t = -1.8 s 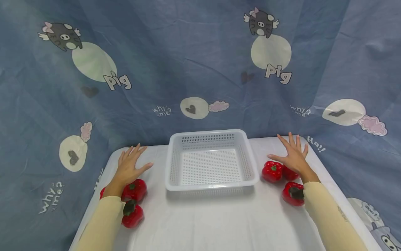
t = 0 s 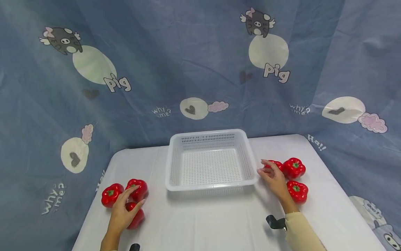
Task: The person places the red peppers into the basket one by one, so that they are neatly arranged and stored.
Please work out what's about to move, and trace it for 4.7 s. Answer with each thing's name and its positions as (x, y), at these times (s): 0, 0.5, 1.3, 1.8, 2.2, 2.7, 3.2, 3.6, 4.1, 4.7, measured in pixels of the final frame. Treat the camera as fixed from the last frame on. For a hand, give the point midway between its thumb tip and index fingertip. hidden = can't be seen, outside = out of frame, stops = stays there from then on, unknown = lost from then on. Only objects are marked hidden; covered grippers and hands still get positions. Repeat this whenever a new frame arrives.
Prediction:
red bell pepper: (133, 216) (133, 216) (133, 216) (133, 216) (133, 216) (133, 216) (134, 216) (136, 206) (143, 188) (156, 170)
left hand: (137, 193) (134, 198) (134, 204) (135, 207) (132, 209) (134, 209) (134, 208) (135, 199) (141, 181) (155, 165)

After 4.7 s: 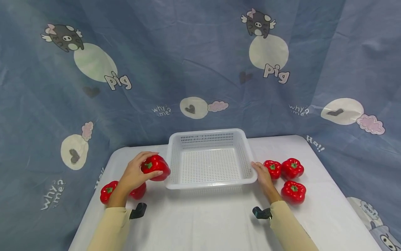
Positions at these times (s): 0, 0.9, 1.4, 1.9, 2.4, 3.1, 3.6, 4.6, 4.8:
red bell pepper: (155, 168) (176, 153) (181, 151) (183, 150) (185, 151) stops
left hand: (154, 163) (173, 151) (179, 149) (181, 148) stops

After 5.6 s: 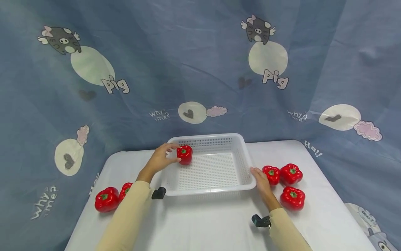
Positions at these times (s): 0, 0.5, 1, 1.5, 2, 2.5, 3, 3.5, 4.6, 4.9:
red bell pepper: (129, 194) (129, 194) (129, 194) (129, 194) (129, 196) (132, 200) (138, 205) (140, 211) (149, 217) (148, 215)
left hand: (173, 153) (156, 161) (140, 172) (128, 182) (129, 187) (131, 190) (135, 197) (139, 202) (146, 216) (143, 214)

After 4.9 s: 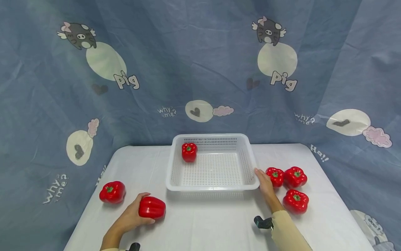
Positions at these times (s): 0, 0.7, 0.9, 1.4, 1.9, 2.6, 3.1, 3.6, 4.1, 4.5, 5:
red bell pepper: (152, 208) (148, 202) (149, 201) (153, 188) (161, 174) (175, 164) (184, 156) (190, 153) (196, 149) (201, 147) (203, 147)
left hand: (147, 207) (143, 198) (144, 195) (148, 180) (155, 170) (171, 160) (181, 154) (187, 150) (193, 146) (198, 145) (201, 145)

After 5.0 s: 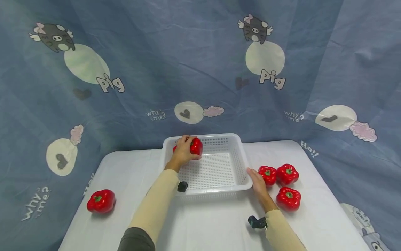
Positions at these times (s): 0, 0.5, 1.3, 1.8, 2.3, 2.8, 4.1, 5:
left hand: (193, 146) (193, 148) (195, 149) (196, 152) (196, 150) (182, 145) (119, 161) (101, 179)

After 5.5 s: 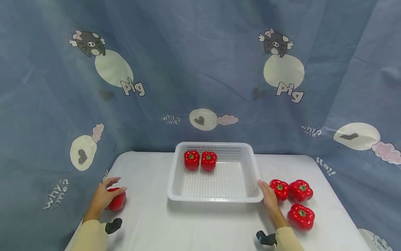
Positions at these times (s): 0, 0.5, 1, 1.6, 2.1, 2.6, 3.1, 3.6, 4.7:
red bell pepper: (115, 199) (116, 199) (114, 201) (115, 200) (115, 200) (121, 195) (133, 177) (143, 161) (190, 149)
left hand: (118, 183) (117, 187) (116, 196) (113, 196) (114, 195) (118, 191) (130, 175) (139, 161) (187, 150)

